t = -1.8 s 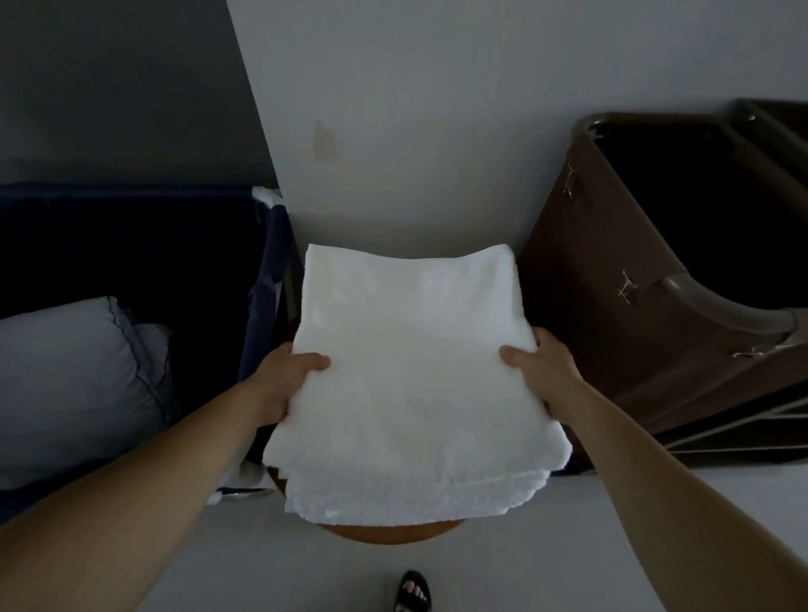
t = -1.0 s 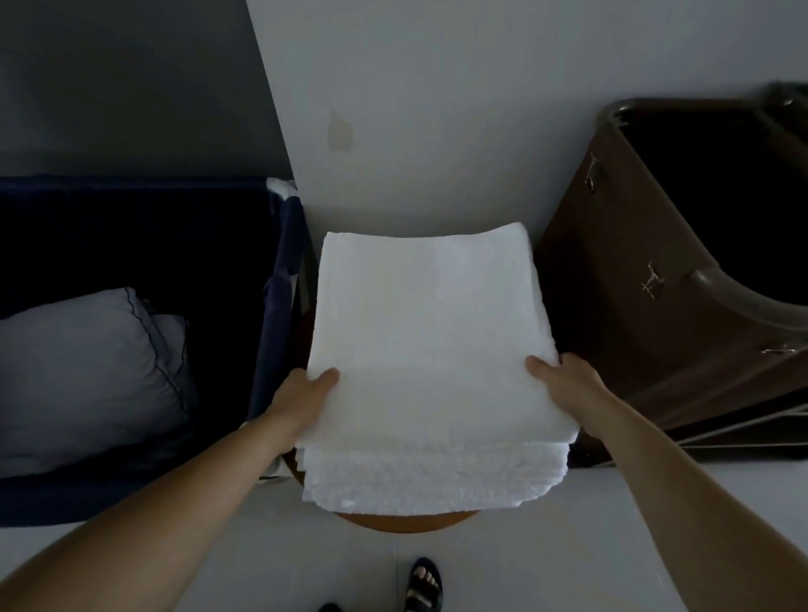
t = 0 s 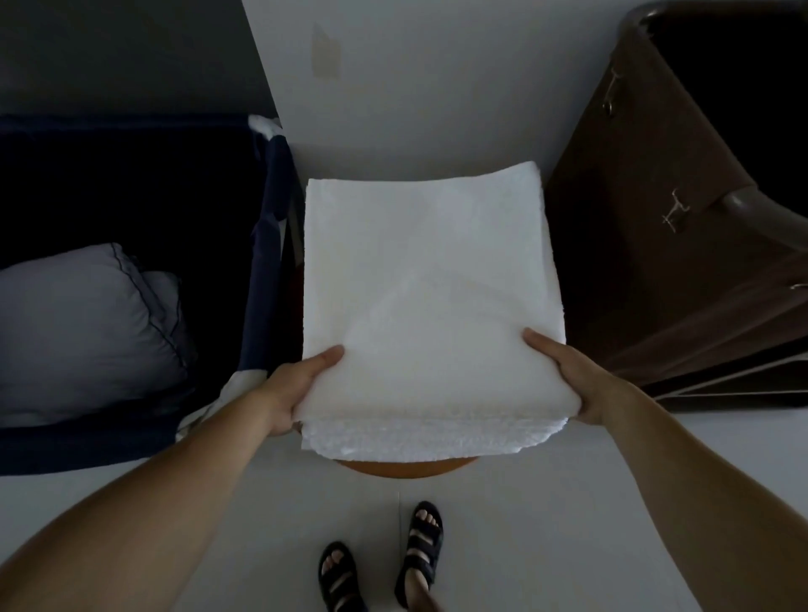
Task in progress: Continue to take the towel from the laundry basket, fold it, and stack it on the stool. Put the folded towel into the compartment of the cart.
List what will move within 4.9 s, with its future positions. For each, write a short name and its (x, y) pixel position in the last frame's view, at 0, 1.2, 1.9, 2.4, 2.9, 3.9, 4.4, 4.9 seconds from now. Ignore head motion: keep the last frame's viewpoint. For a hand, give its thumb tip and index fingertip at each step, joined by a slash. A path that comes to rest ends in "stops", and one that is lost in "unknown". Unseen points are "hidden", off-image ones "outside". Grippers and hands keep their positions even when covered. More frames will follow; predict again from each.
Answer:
stack of folded white towels: (432, 305) (436, 306) (431, 294) (439, 298) (444, 364) (440, 357) (448, 365) (458, 375)
left hand: (348, 352)/(344, 372) (346, 374)/(348, 359) (341, 334)/(352, 366) (345, 335)/(350, 350) (340, 412)/(353, 427) unknown
right hand: (517, 339)/(512, 358) (541, 337)/(515, 356) (524, 323)/(506, 350) (543, 335)/(519, 336) (555, 402)/(537, 419) (554, 314)/(530, 323) unknown

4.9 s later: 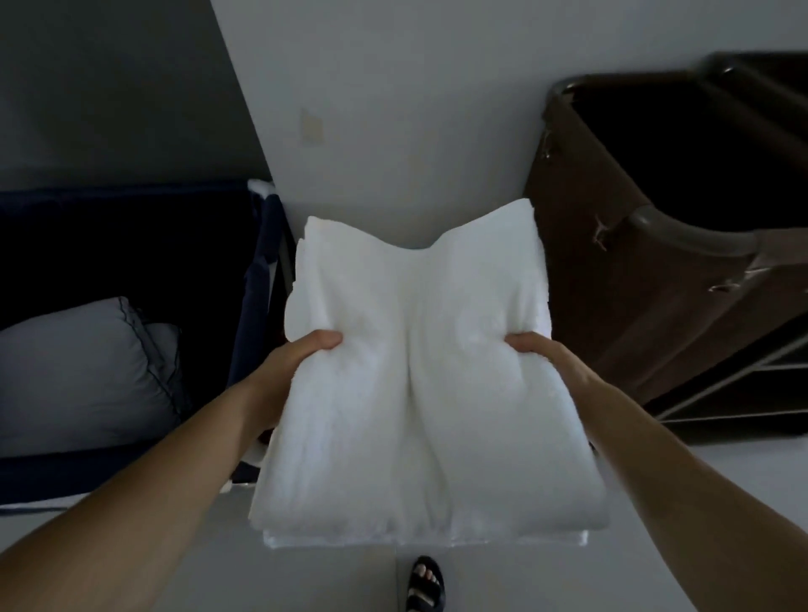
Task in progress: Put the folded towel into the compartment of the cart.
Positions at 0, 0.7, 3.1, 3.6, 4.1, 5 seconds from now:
stack of folded white towels: (423, 385) outside outside outside outside outside
left hand: (344, 335)/(345, 345) outside/(745, 439) outside outside outside outside
right hand: (502, 340)/(495, 349) outside unknown

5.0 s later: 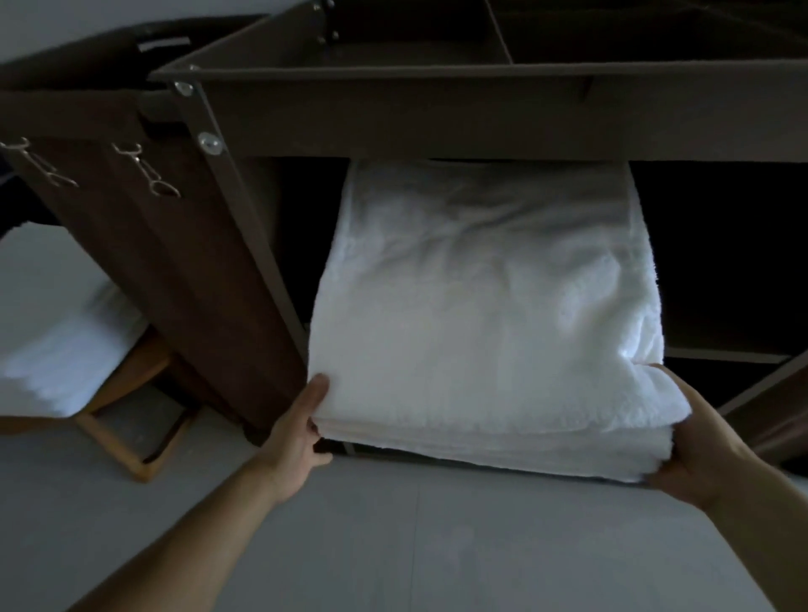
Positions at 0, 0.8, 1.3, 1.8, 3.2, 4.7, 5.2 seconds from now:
stack of folded white towels: (490, 315) (497, 316) (500, 310) (472, 270) (439, 262) (427, 240) (423, 246)
left hand: (333, 376)/(339, 382) (338, 382)/(365, 373) (347, 298)/(363, 317) (420, 307)/(405, 230) (458, 310)/(480, 243) (374, 313)/(386, 225) (386, 306)/(381, 197)
right hand: (625, 374)/(595, 378) (669, 418)/(608, 394) (649, 316)/(603, 323) (602, 236)/(574, 254) (534, 341)/(543, 345) (499, 309)/(497, 249) (474, 283)/(515, 182)

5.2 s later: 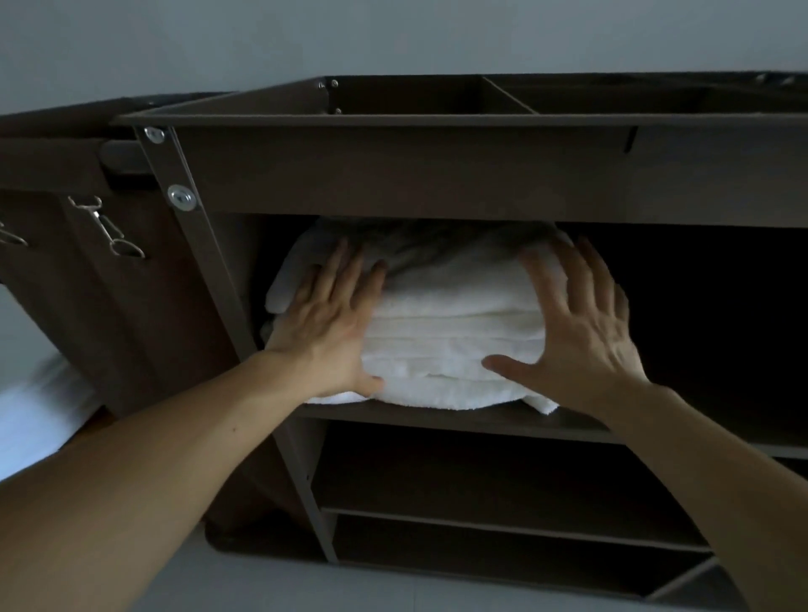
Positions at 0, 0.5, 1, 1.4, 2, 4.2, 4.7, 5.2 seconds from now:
stack of folded white towels: (423, 315) (428, 311) (397, 332) stops
stack of folded white towels: (35, 385) (35, 385) (35, 385) (35, 385) (35, 385) hidden hidden outside
left hand: (380, 386)/(377, 263) (383, 393)/(364, 283) (256, 410)/(220, 289) outside outside unknown
right hand: (485, 361)/(529, 248) (469, 384)/(515, 294) (367, 430)/(416, 299) outside outside unknown

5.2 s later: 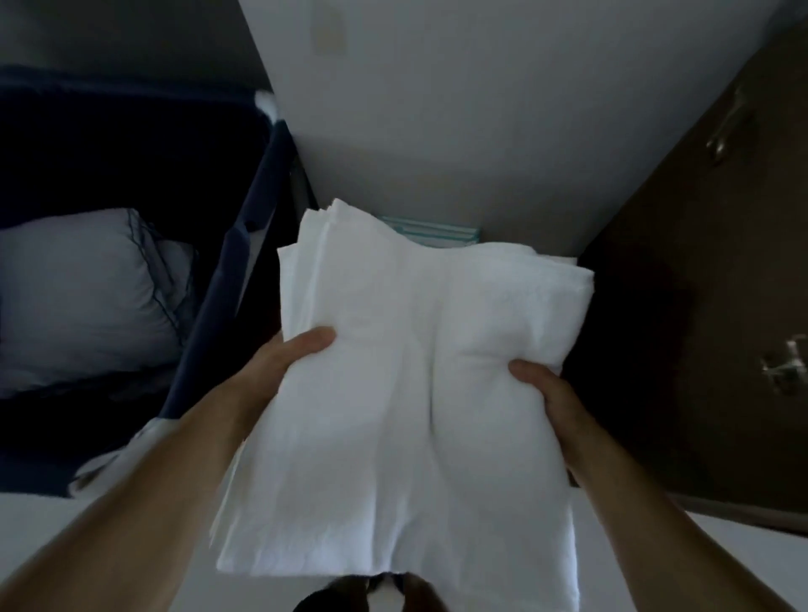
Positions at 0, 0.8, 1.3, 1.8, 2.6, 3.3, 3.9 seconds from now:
stack of folded white towels: (414, 401) outside hidden hidden outside outside outside

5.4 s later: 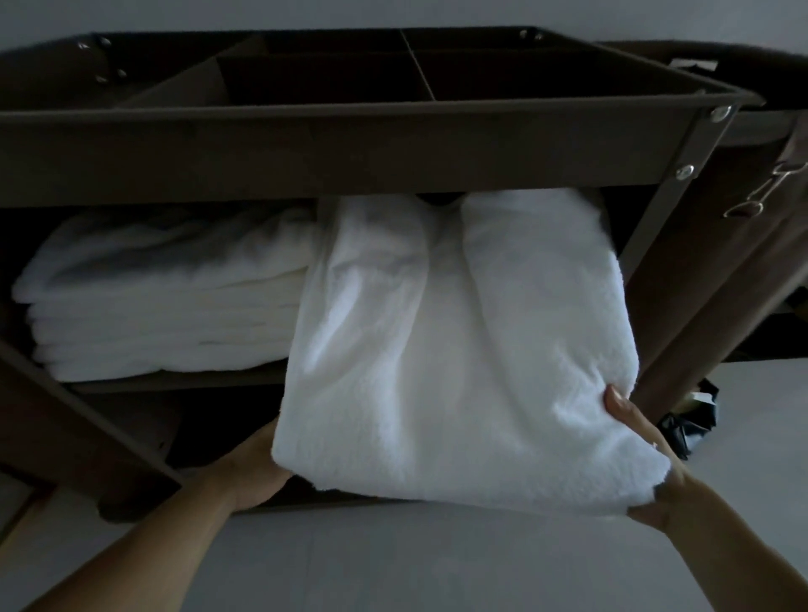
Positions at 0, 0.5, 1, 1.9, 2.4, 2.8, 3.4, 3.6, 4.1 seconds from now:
stack of folded white towels: hidden hidden (458, 306) (466, 296) (462, 283) (457, 277) (458, 277) (458, 278) (463, 274)

